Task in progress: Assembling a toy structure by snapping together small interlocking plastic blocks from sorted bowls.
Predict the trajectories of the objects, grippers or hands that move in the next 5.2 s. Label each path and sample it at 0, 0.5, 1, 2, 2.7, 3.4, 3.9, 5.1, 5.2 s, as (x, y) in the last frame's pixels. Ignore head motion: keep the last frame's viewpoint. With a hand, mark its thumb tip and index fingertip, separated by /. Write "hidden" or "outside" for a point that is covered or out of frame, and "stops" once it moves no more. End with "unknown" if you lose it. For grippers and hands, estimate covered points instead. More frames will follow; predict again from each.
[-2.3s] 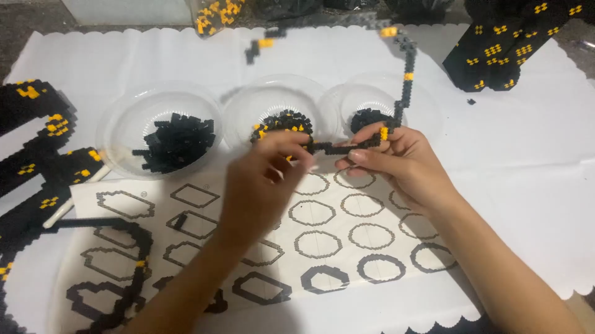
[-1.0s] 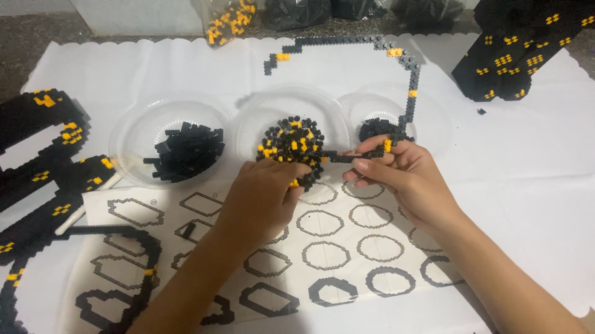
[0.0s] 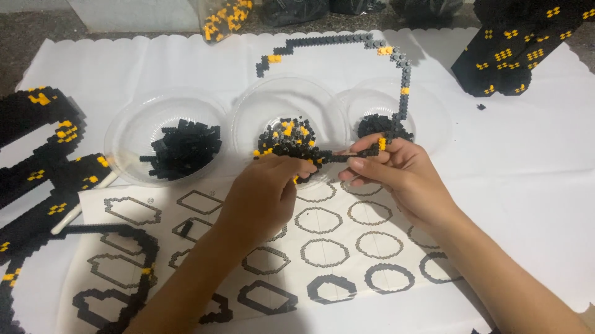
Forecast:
curved black and yellow block frame: (404, 91) (409, 88) (412, 81) (408, 81) (404, 79) (395, 83) (398, 83) (425, 64) (423, 66)
tiny black block: hidden (302, 185) (310, 173) (312, 164) (320, 163) stops
left hand: (293, 178)/(309, 171) (309, 190)/(313, 181) (305, 179)/(313, 166) (310, 167)/(312, 160) (318, 171)/(316, 153) stops
right hand: (355, 164)/(351, 153) (357, 162)/(353, 150) (366, 152)/(356, 138) (370, 149)/(351, 127) (367, 155)/(348, 129) (362, 160)/(340, 135) (364, 165)/(344, 138) (386, 145)/(365, 121) (386, 145)/(364, 123)

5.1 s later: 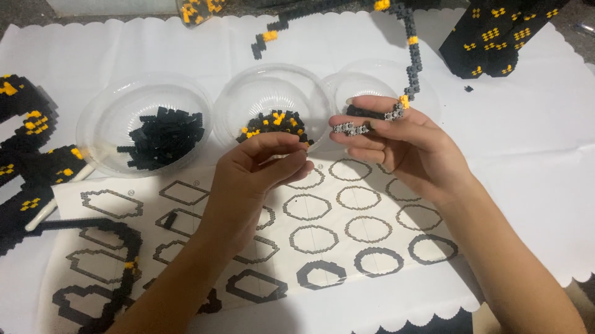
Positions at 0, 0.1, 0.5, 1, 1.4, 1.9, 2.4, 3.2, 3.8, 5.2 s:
curved black and yellow block frame: (413, 40) (410, 42) (384, 56) (381, 57) (377, 62) (387, 64) (398, 68) (397, 71) stops
tiny black block: (306, 151) (307, 151) (313, 156) (315, 159) (315, 161) (313, 158) (312, 157) (314, 158) (315, 161) (319, 162)
left hand: (300, 159)/(299, 144) (303, 160)/(300, 143) (310, 165)/(306, 147) (311, 166)/(308, 149) (312, 167)/(310, 152) (310, 164)/(308, 150) (307, 165)/(306, 151) (308, 167)/(304, 151) (310, 169)/(306, 155) (313, 171)/(310, 156)
right hand: (374, 127)/(352, 104) (374, 128)/(351, 105) (359, 151)/(333, 132) (360, 153)/(332, 133) (357, 155)/(330, 136) (359, 158)/(332, 138) (361, 160)/(332, 142) (360, 163)/(332, 145) stops

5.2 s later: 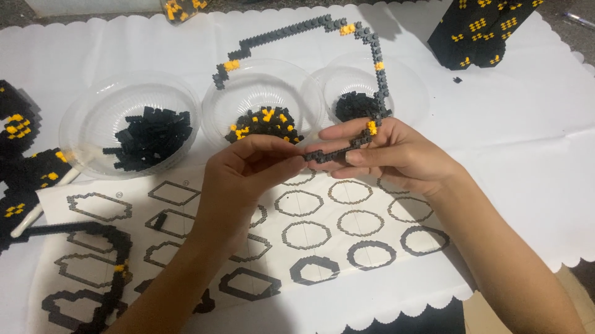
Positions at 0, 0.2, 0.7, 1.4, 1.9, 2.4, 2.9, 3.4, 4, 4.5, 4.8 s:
curved black and yellow block frame: (379, 66) (380, 65) (387, 69) (364, 94) (359, 81) (364, 90) (376, 81) (383, 77) (384, 80) (385, 87) (385, 86)
left hand: (300, 166)/(296, 151) (301, 165)/(297, 151) (301, 167)/(298, 152) (306, 171)/(307, 155) (307, 171)/(308, 159) (307, 169)/(308, 152) (302, 165)/(305, 149) (295, 159)/(296, 142) stops
right hand: (348, 159)/(322, 140) (351, 158)/(324, 136) (350, 164)/(323, 137) (350, 160)/(318, 144) (347, 155)/(337, 134) (343, 160)/(327, 152) (345, 154)/(327, 145) (351, 152)/(327, 140) (352, 155)/(332, 145) (348, 160)/(333, 151) (349, 160)/(333, 153)

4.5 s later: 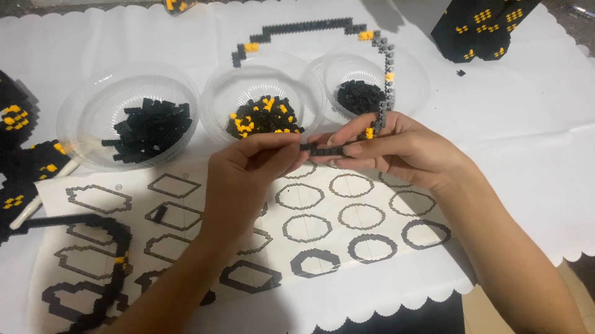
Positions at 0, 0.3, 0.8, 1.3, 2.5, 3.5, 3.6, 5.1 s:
right hand: (351, 151)/(336, 143) (352, 152)/(335, 145) (353, 152)/(333, 138) (355, 148)/(336, 135) (350, 161)/(338, 153) (361, 158)/(344, 153) (361, 158)/(343, 152) (352, 154)/(330, 147)

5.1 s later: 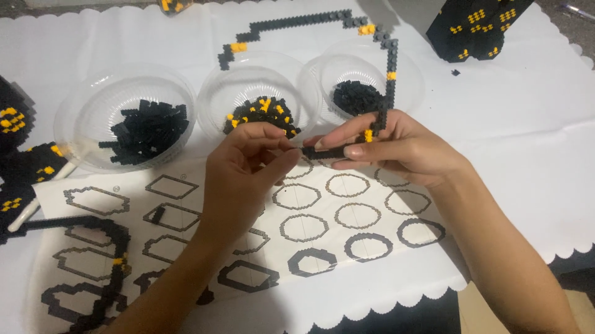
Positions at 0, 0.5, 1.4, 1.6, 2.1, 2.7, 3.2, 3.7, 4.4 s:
curved black and yellow block frame: (391, 76) (387, 86) (384, 63) (380, 68) (366, 76) (350, 100) (354, 103) (350, 95) (357, 136)
long black block: hidden hidden hidden hidden (184, 108) (282, 162) (285, 172) (286, 167) (298, 213)
left hand: (295, 156)/(285, 140) (287, 150)/(280, 146) (194, 112)/(180, 138) (197, 117)/(187, 129) (182, 107)/(181, 100) (291, 162)/(297, 153) (293, 175)/(298, 161) (293, 170)/(295, 154) (308, 211)/(314, 209)
right hand: (348, 153)/(326, 146) (343, 154)/(315, 138) (345, 125)/(338, 134) (342, 131)/(354, 157) (333, 141)/(325, 158) (327, 160)/(302, 143) (329, 165)/(304, 147) (319, 174)/(300, 152) (317, 219)/(295, 210)

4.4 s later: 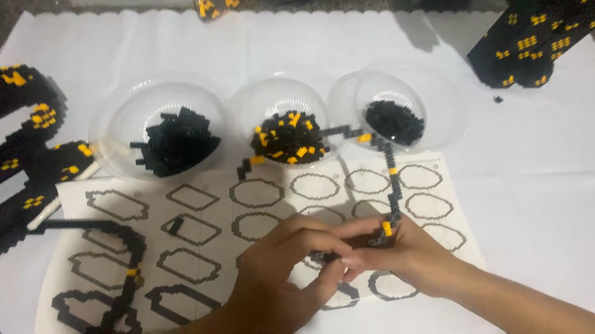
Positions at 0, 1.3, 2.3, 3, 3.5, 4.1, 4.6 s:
curved black and yellow block frame: (393, 171) (465, 129) (431, 144) (418, 156) (415, 160) stops
long black block: (325, 257) (312, 249) (316, 239) (310, 238) stops
left hand: (336, 254)/(346, 256) (324, 257)/(334, 247) (322, 247)/(327, 235) (321, 242)/(329, 229) (321, 241)/(325, 230) (322, 243)/(327, 234) (323, 244)/(320, 231)
right hand: (343, 259)/(317, 243) (408, 228)/(387, 214) (379, 221)/(350, 217) (367, 231)/(341, 228) (367, 240)/(339, 227) (366, 241)/(336, 229) (360, 245)/(336, 228)

